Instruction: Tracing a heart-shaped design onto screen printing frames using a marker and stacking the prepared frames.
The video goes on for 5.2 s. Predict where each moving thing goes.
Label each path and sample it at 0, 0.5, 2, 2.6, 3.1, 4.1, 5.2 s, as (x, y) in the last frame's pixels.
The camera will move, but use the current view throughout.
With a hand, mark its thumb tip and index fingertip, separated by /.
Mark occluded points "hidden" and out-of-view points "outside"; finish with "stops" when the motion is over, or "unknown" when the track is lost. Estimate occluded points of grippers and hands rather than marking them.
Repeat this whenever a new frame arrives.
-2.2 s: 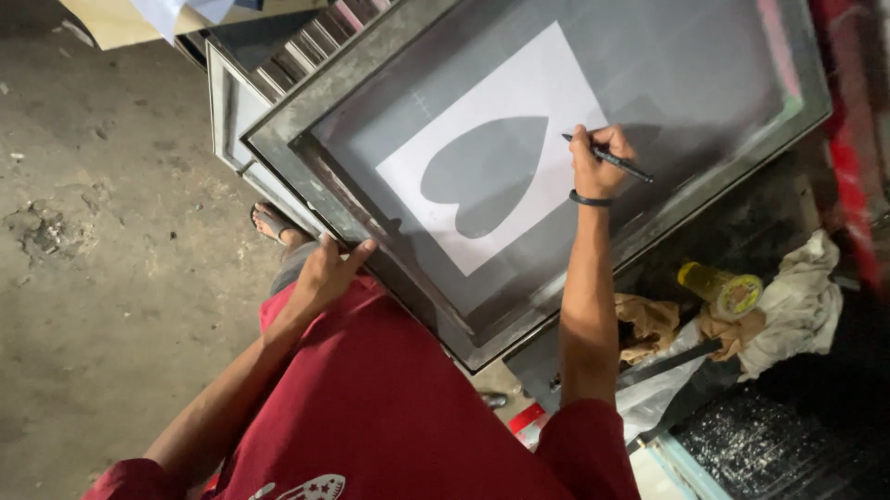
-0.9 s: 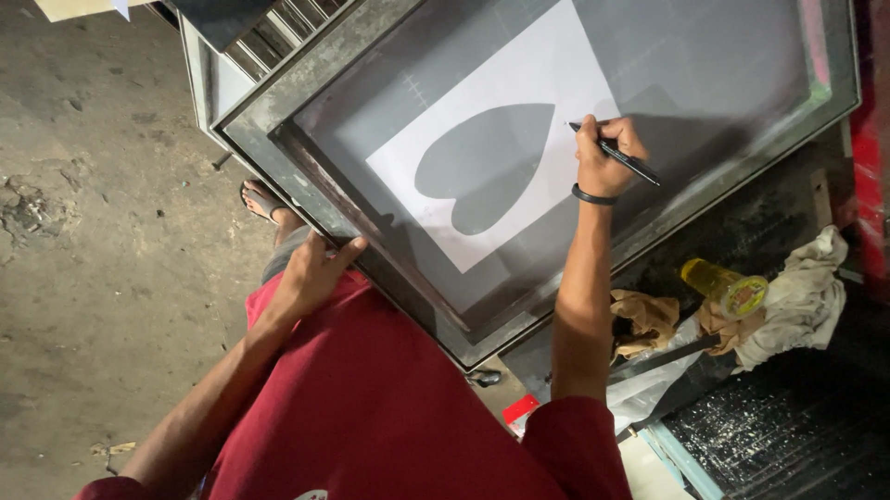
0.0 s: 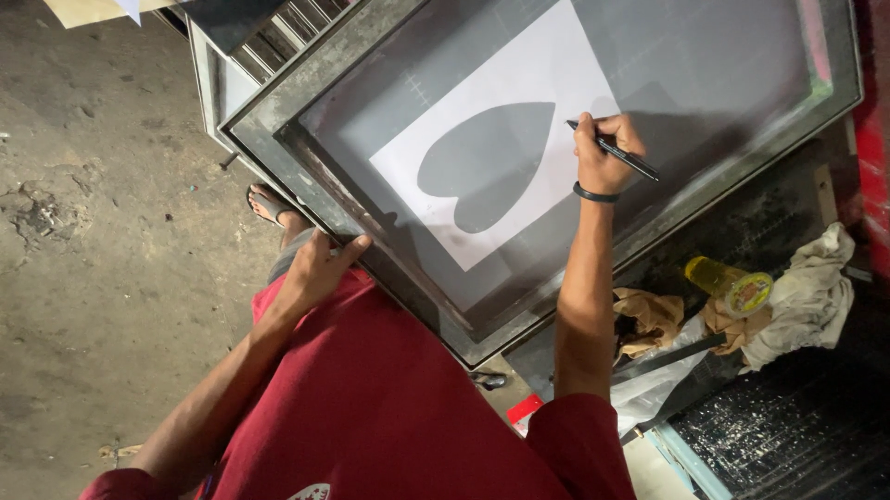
black marker pen: (613, 150) (615, 150) (614, 150) (618, 162) (488, 243) (482, 248) (481, 250)
large metal screen printing frame with gray mesh: (552, 118) (553, 119) (556, 118) (550, 119) (541, 120) (534, 135) (540, 136)
right hand: (588, 116)/(592, 137) (590, 116)/(594, 135) (591, 116)/(597, 136) (585, 125)/(586, 148) (457, 209)/(467, 233) stops

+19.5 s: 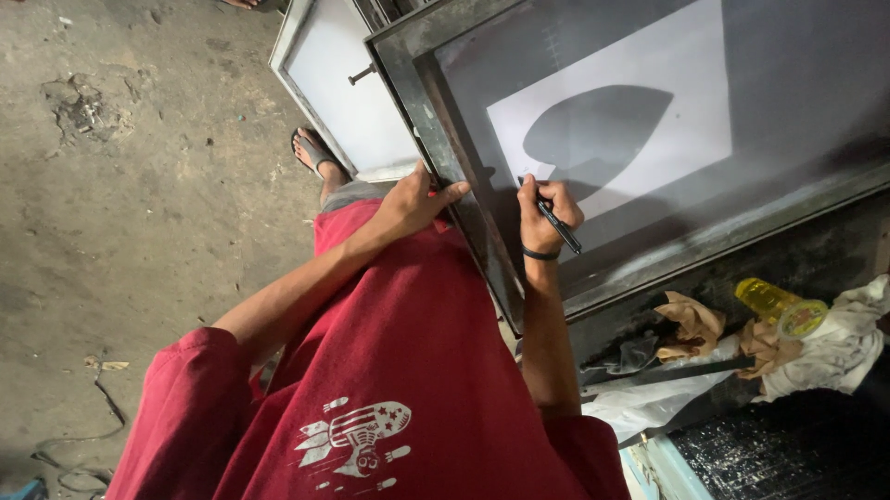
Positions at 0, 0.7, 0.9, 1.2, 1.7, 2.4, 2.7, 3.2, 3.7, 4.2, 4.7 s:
black marker pen: (551, 217) (549, 217) (550, 218) (553, 217) (622, 256) (598, 312) (601, 328) (475, 434) (441, 479) hidden hidden
large metal screen printing frame with gray mesh: (663, 114) (662, 113) (662, 113) (663, 113) (660, 127) (678, 140) (666, 155) (531, 279) (388, 338) (309, 470) (261, 494)
left hand: (468, 189)/(438, 182) (468, 190)/(438, 182) (466, 190)/(436, 183) (470, 190)/(439, 184) (444, 181)/(415, 160) (476, 13)/outside (468, 49)/(410, 21) (308, 100)/(281, 52) (269, 208)/(277, 117) (266, 462)/(284, 404) outside/(253, 474)
right hand: (531, 177)/(535, 198) (531, 178)/(534, 199) (534, 178)/(536, 199) (535, 175)/(537, 199) (634, 219)/(606, 203) (621, 292)/(609, 293) (622, 310)/(599, 308) (525, 426)/(519, 399) (472, 465)/(455, 466) outside outside

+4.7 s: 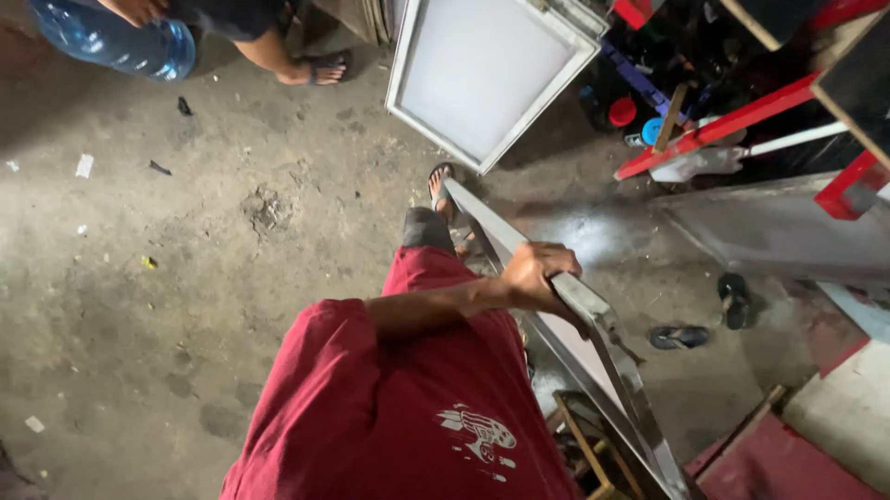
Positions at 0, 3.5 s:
left hand: (584, 332)/(570, 284) (526, 215)/(527, 227)
right hand: (625, 464)/(641, 449) outside

